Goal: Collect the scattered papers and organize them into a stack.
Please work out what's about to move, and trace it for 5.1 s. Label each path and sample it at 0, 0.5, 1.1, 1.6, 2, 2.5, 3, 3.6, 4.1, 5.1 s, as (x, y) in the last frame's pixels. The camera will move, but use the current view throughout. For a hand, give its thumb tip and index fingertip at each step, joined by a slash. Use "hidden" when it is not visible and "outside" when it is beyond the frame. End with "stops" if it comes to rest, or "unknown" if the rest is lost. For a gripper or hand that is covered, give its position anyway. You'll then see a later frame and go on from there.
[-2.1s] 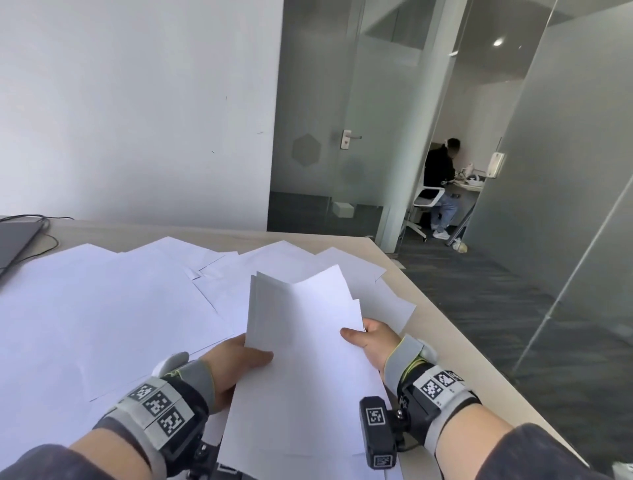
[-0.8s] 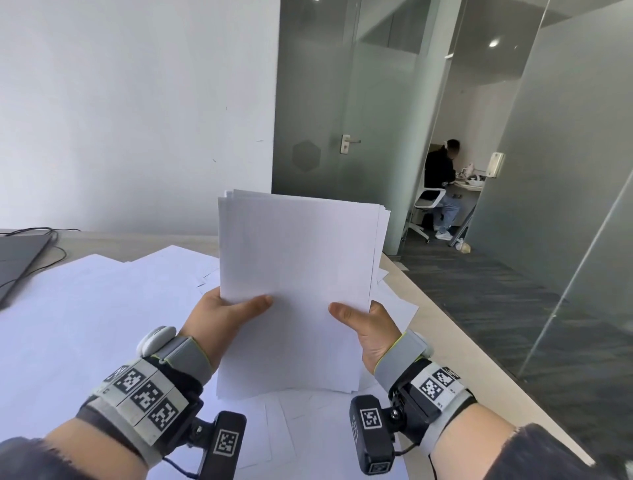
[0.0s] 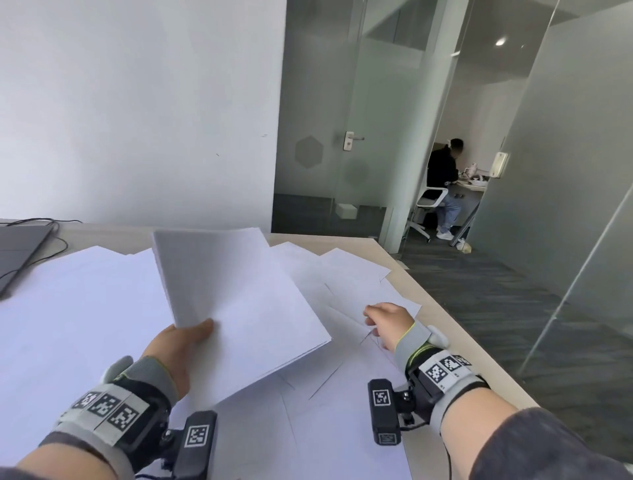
stack of white paper: (237, 312) (247, 322) (250, 322) (251, 324) (249, 324) (245, 328) (261, 334) (253, 340) (294, 341) (285, 350)
fanned bunch of white sheets: (341, 351) (343, 360) (340, 332) (343, 337) (341, 331) (388, 293) (412, 287) (347, 305) (313, 326) (289, 343)
left hand: (215, 323)/(210, 324) (224, 335)/(223, 330) (227, 336)/(227, 332) (227, 336)/(226, 332) (226, 336)/(226, 332) (223, 337)/(218, 333) (233, 343)/(231, 338) (247, 342)/(250, 345) (261, 361)/(261, 352) (246, 335)/(244, 341)
right hand: (367, 309)/(364, 316) (348, 339)/(381, 321) (353, 315)/(372, 314) (360, 316)/(374, 325) (356, 332)/(363, 328) (428, 289)/(433, 293) (453, 287)/(452, 282) (393, 305)/(390, 303) (359, 323)/(363, 327) (351, 353)/(342, 345)

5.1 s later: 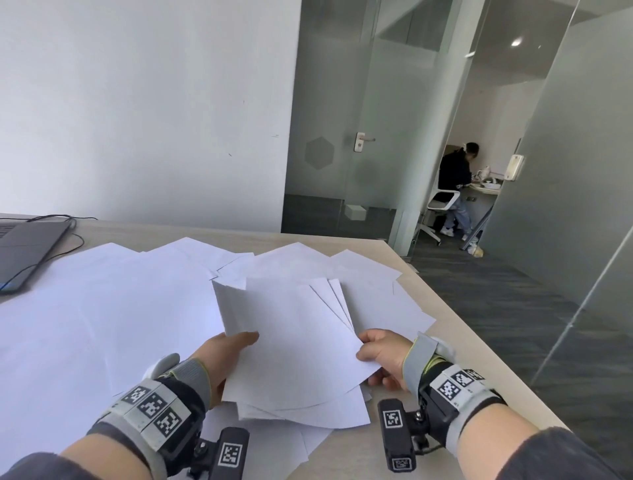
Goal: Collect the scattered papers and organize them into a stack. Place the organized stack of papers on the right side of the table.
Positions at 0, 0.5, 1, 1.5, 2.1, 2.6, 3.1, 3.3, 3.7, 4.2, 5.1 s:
stack of white paper: (295, 351) (294, 334) (310, 311) (317, 281) (313, 292) (314, 283) (316, 280) (314, 296) (313, 295) (407, 374) (445, 351)
fanned bunch of white sheets: (300, 344) (297, 324) (318, 296) (328, 261) hidden hidden hidden hidden hidden hidden hidden
left hand: (256, 335)/(254, 340) (264, 338)/(263, 322) (267, 339)/(272, 313) (273, 321)/(268, 301) (271, 343)/(266, 316) (274, 288)/(263, 252) (266, 290)/(261, 264) (264, 315)/(252, 276) (257, 325)/(266, 316) (359, 366)/(368, 362) (350, 332)/(357, 342)
right hand: (362, 356)/(352, 347) (346, 330)/(351, 333) (363, 294)/(364, 272) (351, 299)/(348, 285) (350, 309)/(344, 299) (357, 279)/(346, 265) (342, 295)/(344, 286) (346, 302)/(345, 292) (339, 326)/(340, 322) (436, 360)/(437, 358) (443, 350)/(447, 363)

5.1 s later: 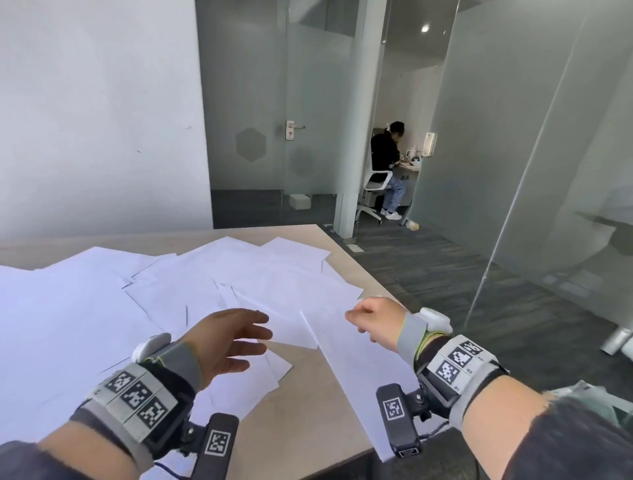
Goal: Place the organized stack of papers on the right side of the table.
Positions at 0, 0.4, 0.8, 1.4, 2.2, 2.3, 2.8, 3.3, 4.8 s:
second stack of white paper: hidden (212, 362) (212, 362) (198, 359) (201, 369) (196, 372) (182, 367) (195, 333) (195, 321)
left hand: (256, 314)/(266, 321) (120, 330)/(132, 330) (98, 349)/(112, 347) (99, 345)/(111, 345) (98, 339)/(106, 339) (96, 338)/(106, 338) (94, 336)/(102, 336) (75, 330)/(84, 328) (77, 349)/(75, 344)
right hand: (349, 314)/(356, 325) (248, 314)/(253, 320) (224, 310)/(237, 315) (197, 303)/(220, 313) (210, 326)/(215, 333) (197, 327)/(204, 335) (167, 354)/(176, 348) (219, 319)/(240, 304) (261, 310)/(265, 297)

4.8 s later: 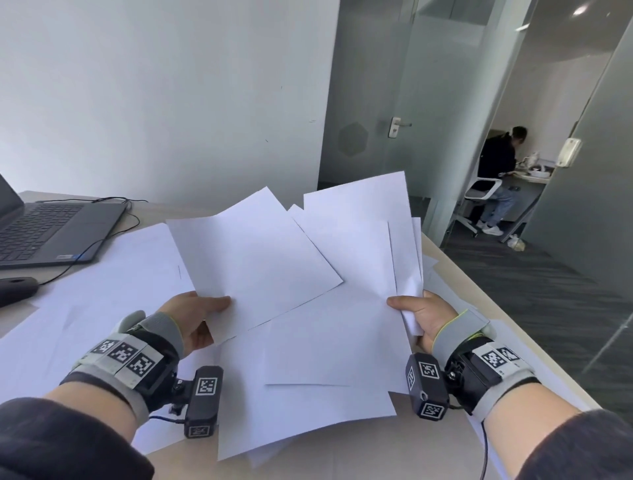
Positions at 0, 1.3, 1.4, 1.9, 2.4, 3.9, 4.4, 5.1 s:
second stack of white paper: (312, 302) (302, 326) (302, 318) (315, 302) (311, 305) (295, 358) (303, 357) (310, 348)
left hand: (232, 304)/(228, 300) (242, 333)/(244, 314) (241, 329)/(243, 310) (216, 319)/(214, 300) (218, 319)/(217, 299) (238, 335)/(240, 321) (231, 340)/(239, 329) (259, 324)/(259, 323)
right hand: (384, 307)/(386, 295) (369, 308)/(369, 314) (376, 300)/(373, 302) (428, 282)/(422, 289) (407, 296)/(404, 305) (335, 334)/(339, 334) (374, 311)/(373, 314) (359, 324)/(354, 316)

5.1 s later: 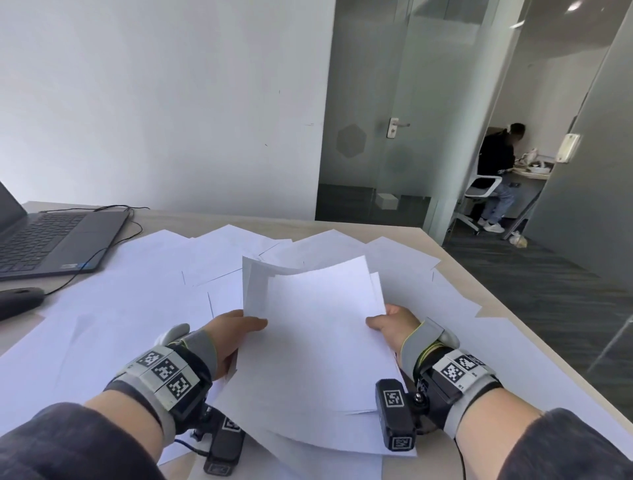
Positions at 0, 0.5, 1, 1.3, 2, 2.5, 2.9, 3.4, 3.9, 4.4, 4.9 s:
second stack of white paper: (316, 351) (313, 353) (303, 284) (310, 242) (316, 257) (320, 276) (322, 273) (333, 276) (470, 332) (590, 393) (457, 365)
left hand: (264, 329)/(265, 328) (269, 335)/(270, 303) (268, 282)/(262, 252) (267, 259)/(264, 229) (271, 255)/(266, 222) (277, 279)/(273, 252) (278, 277)/(273, 255) (283, 297)/(286, 288) (377, 334)/(398, 301) (490, 399)/(488, 400) (489, 373)/(487, 382)
right hand: (364, 326)/(359, 318) (363, 317)/(360, 319) (355, 302)/(352, 292) (367, 268)/(365, 256) (357, 264)/(358, 250) (347, 294)/(349, 286) (354, 293)/(352, 290) (346, 325)/(347, 324) (488, 329)/(490, 323) (579, 400)/(595, 406) (540, 353)/(540, 359)

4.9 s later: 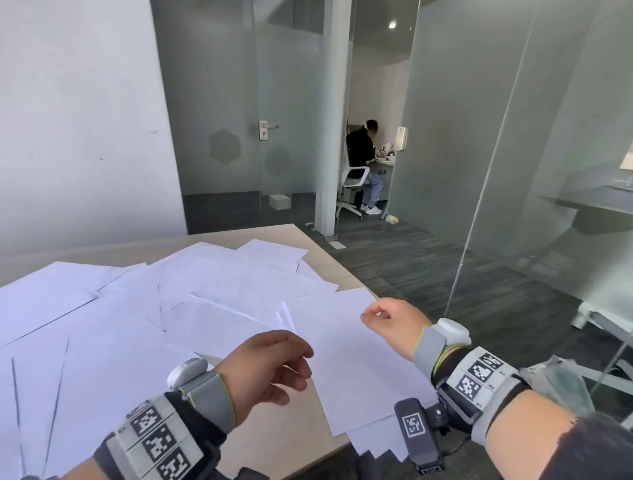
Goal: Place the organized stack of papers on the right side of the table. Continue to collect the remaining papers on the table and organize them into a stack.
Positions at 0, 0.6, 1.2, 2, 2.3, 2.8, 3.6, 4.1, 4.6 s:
left hand: (304, 351)/(310, 359) (69, 368)/(83, 368) outside outside outside outside outside outside outside
right hand: (362, 315)/(365, 320) (177, 355)/(185, 362) (74, 421)/(103, 369) (45, 439)/(82, 375) (45, 438)/(81, 375) (56, 433)/(89, 378) (66, 412)/(94, 370) (88, 381)/(88, 356) (117, 331)/(135, 302)

